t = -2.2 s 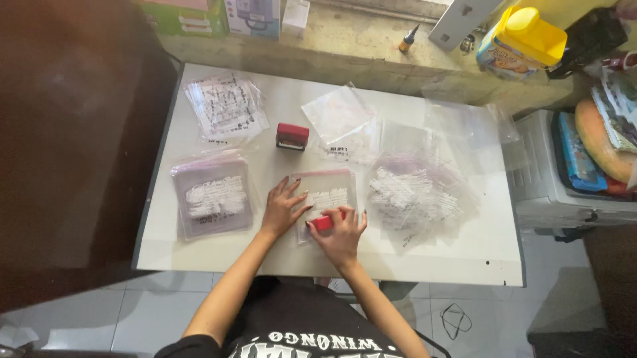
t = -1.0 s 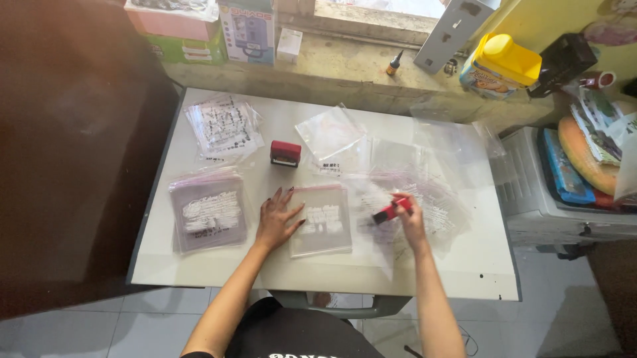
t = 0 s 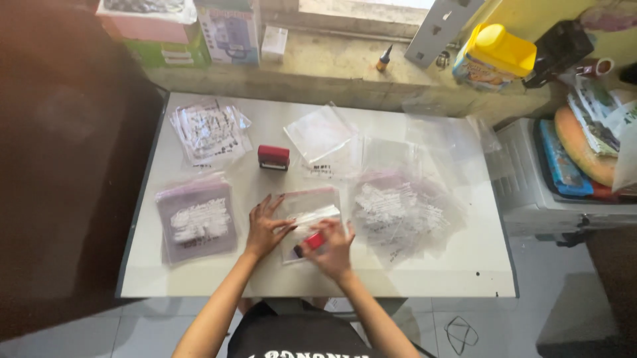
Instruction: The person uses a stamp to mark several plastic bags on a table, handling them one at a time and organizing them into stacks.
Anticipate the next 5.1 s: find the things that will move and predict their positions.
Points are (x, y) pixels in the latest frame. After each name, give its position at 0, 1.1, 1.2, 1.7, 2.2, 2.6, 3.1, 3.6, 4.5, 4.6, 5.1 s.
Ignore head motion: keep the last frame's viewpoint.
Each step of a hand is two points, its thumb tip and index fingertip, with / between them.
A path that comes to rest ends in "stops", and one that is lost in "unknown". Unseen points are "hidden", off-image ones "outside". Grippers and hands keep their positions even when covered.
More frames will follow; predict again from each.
red and black self-inking stamp: (311, 244) (370, 221) (323, 239) (320, 237) (345, 227) (340, 227) (391, 215) (301, 245) (329, 227) (341, 223) (398, 209)
clear printed plastic bag: (312, 223) (385, 221) (388, 216) hidden hidden hidden hidden hidden hidden hidden hidden
clear printed plastic bag: hidden (308, 223) (308, 223) (308, 223) (310, 228) (311, 226) (387, 226) (389, 220) hidden hidden hidden
clear printed plastic bag: hidden hidden hidden hidden hidden hidden (311, 225) (311, 225) (305, 225) (308, 225) (382, 221)
left hand: (296, 227)/(295, 222) (296, 226)/(291, 214) (297, 226)/(293, 215) (296, 229)/(293, 220) (294, 227)/(292, 222) (296, 227)/(294, 210) (287, 219)/(286, 209) (288, 220)/(286, 211) (290, 222)/(266, 197) (289, 220)/(265, 196) (276, 218)/(274, 198)
right hand: (298, 245)/(308, 233) (361, 220)/(371, 206) (309, 240)/(321, 225) (316, 234)/(322, 218) (350, 219)/(349, 207) (337, 223)/(341, 206) (378, 211)/(395, 195) (290, 250)/(302, 229) (331, 219)/(332, 204) (339, 218)/(341, 202) (393, 206)/(402, 192)

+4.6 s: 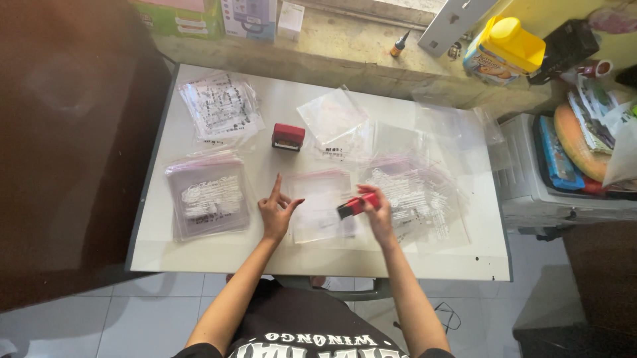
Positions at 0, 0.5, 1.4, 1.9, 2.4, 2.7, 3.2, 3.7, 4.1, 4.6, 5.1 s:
red and black self-inking stamp: (358, 205) (411, 193) (355, 210) (404, 197) (325, 224) (316, 226) (381, 197) (344, 216) (323, 224) (381, 196) (311, 229)
clear printed plastic bag: (324, 206) (395, 204) (403, 202) hidden hidden hidden hidden hidden hidden hidden hidden
clear printed plastic bag: hidden (320, 204) (321, 211) (390, 208) (398, 203) (398, 203) hidden hidden hidden hidden hidden
clear printed plastic bag: hidden hidden hidden (320, 207) (320, 207) (320, 207) (377, 208) (400, 203) (400, 203) hidden hidden
clear printed plastic bag: hidden hidden hidden hidden hidden hidden (320, 208) (320, 208) (320, 208) (380, 207) (400, 199)
left hand: (304, 200)/(281, 175) (290, 198)/(289, 177) (304, 199)/(302, 175) (301, 206)/(300, 191) (302, 206)/(300, 198) stops
right hand: (358, 199)/(357, 184) (407, 190)/(416, 177) (371, 201)/(356, 186) (402, 189)/(402, 177) (313, 225)/(323, 207) (303, 228)/(313, 212) (378, 191)/(378, 175) (332, 216)/(344, 197) (313, 227)/(323, 208) (378, 192)/(381, 176) (301, 232)/(310, 210)

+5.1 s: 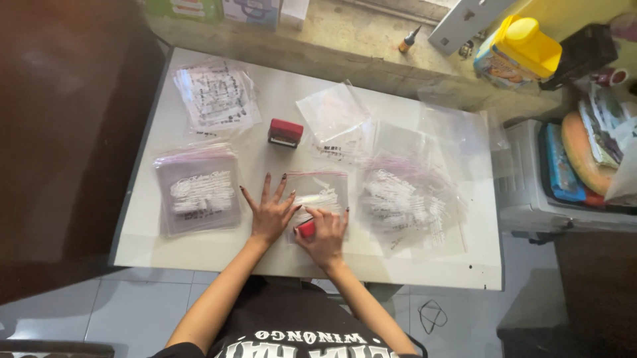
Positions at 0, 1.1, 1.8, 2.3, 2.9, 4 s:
red and black self-inking stamp: (306, 229) (404, 195) (324, 220) (349, 210) (390, 199) (356, 205)
clear printed plastic bag: (317, 205) (391, 206) (401, 203) hidden hidden hidden
clear printed plastic bag: hidden (318, 204) (318, 204) (317, 203) (391, 204) (402, 203)
right hand: (295, 230)/(305, 209) (402, 191)/(410, 174) (315, 220)/(327, 204) (348, 204)/(345, 184) (381, 197)/(387, 178) (356, 198)/(351, 186)

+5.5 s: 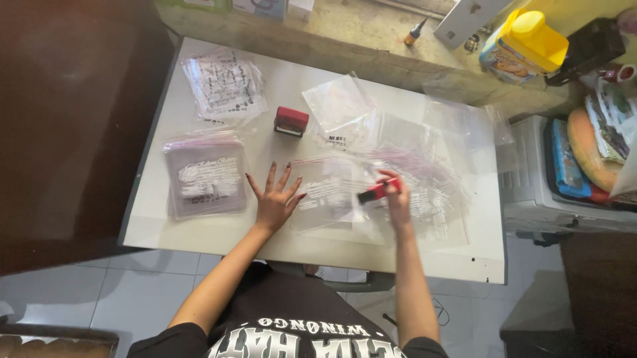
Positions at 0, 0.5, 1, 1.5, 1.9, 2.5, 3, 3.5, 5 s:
red and black self-inking stamp: (379, 191) (332, 210) (334, 209) (399, 194) (311, 215) (354, 199) (356, 202) (358, 202) (363, 197)
clear printed plastic bag: (366, 199) (400, 195) (400, 195) hidden hidden hidden hidden hidden hidden
clear printed plastic bag: (320, 194) (320, 194) (320, 194) (388, 204) (398, 193) hidden hidden hidden hidden
clear printed plastic bag: hidden hidden hidden (323, 194) (323, 194) (325, 193) (326, 196) (325, 198) (337, 196)
left hand: (304, 193)/(302, 180) (303, 193)/(298, 186) (304, 197)/(303, 187) (302, 193)/(299, 186) (302, 194)/(299, 186) (305, 194)/(303, 187) (305, 189)/(270, 162) (311, 189)/(294, 176) (305, 180)/(302, 177)
right hand: (384, 184)/(378, 170) (321, 210)/(330, 190) (329, 211)/(337, 189) (396, 190)/(403, 176) (301, 217)/(312, 199) (360, 190)/(359, 179) (367, 197)/(363, 184) (366, 194)/(362, 185) (363, 194)/(356, 180)

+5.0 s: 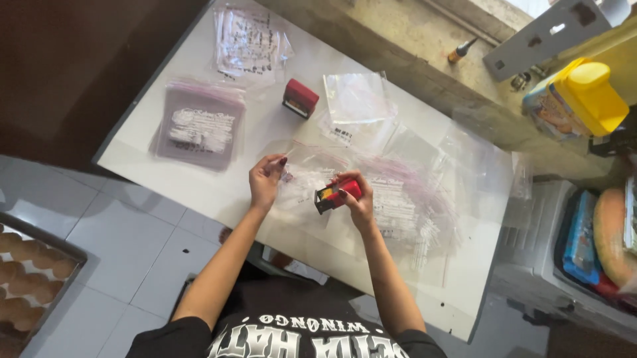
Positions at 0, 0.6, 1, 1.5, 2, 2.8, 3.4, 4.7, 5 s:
red and black self-inking stamp: (337, 195) (420, 185) (397, 203) (279, 207) (341, 193) (283, 199) (319, 194) (316, 195) (331, 195)
clear printed plastic bag: (311, 184) (378, 192) (371, 195) (371, 195) hidden hidden hidden hidden hidden
clear printed plastic bag: hidden (306, 177) (303, 175) (300, 175) (301, 180) (375, 201) hidden hidden hidden
clear printed plastic bag: hidden hidden hidden hidden hidden (297, 173) (303, 176) (373, 200) hidden
left hand: (287, 159)/(286, 155) (283, 164)/(286, 149) (279, 164)/(286, 149) (273, 161)/(278, 134) (289, 156)/(291, 128) (286, 168)/(287, 160) (285, 165)/(288, 163) (282, 169)/(287, 154) (286, 168)/(287, 143)
right hand: (336, 191)/(337, 175) (454, 182)/(435, 165) (395, 201)/(406, 187) (269, 208)/(279, 193) (345, 182)/(344, 161) (273, 195)/(290, 178) (323, 186)/(327, 172) (312, 192)/(324, 184) (336, 190)/(342, 176)

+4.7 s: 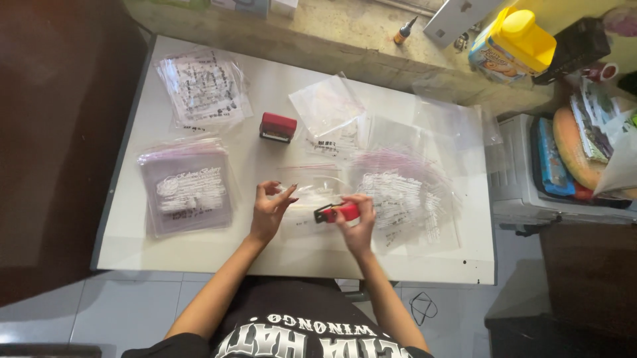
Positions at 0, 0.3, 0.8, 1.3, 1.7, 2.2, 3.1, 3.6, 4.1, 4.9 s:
red and black self-inking stamp: (336, 213) (354, 209) (348, 212) (409, 192) (384, 198) (307, 229) (354, 208) (350, 209) (310, 219) (329, 225)
clear printed plastic bag: (311, 204) (317, 207) (326, 210) (390, 206) (396, 202) (396, 202) hidden hidden hidden hidden
clear printed plastic bag: hidden hidden (281, 207) (283, 209) (305, 198) (309, 196) (310, 200) (319, 208) (308, 195) (313, 210)
left hand: (294, 199)/(296, 184) (298, 197)/(291, 173) (305, 200)/(305, 175) (271, 208)/(280, 192) (297, 200)/(295, 188) (299, 201)/(298, 191) (292, 205)/(242, 179) (293, 200)/(259, 170) (280, 200)/(237, 181) (290, 197)/(285, 192)
right hand: (332, 211)/(341, 200) (359, 203)/(355, 187) (374, 200)/(352, 187) (416, 181)/(410, 170) (377, 197)/(392, 181) (296, 232)/(306, 217) (371, 201)/(362, 189) (367, 203)/(358, 190) (325, 210)/(317, 200) (327, 215)/(317, 189)

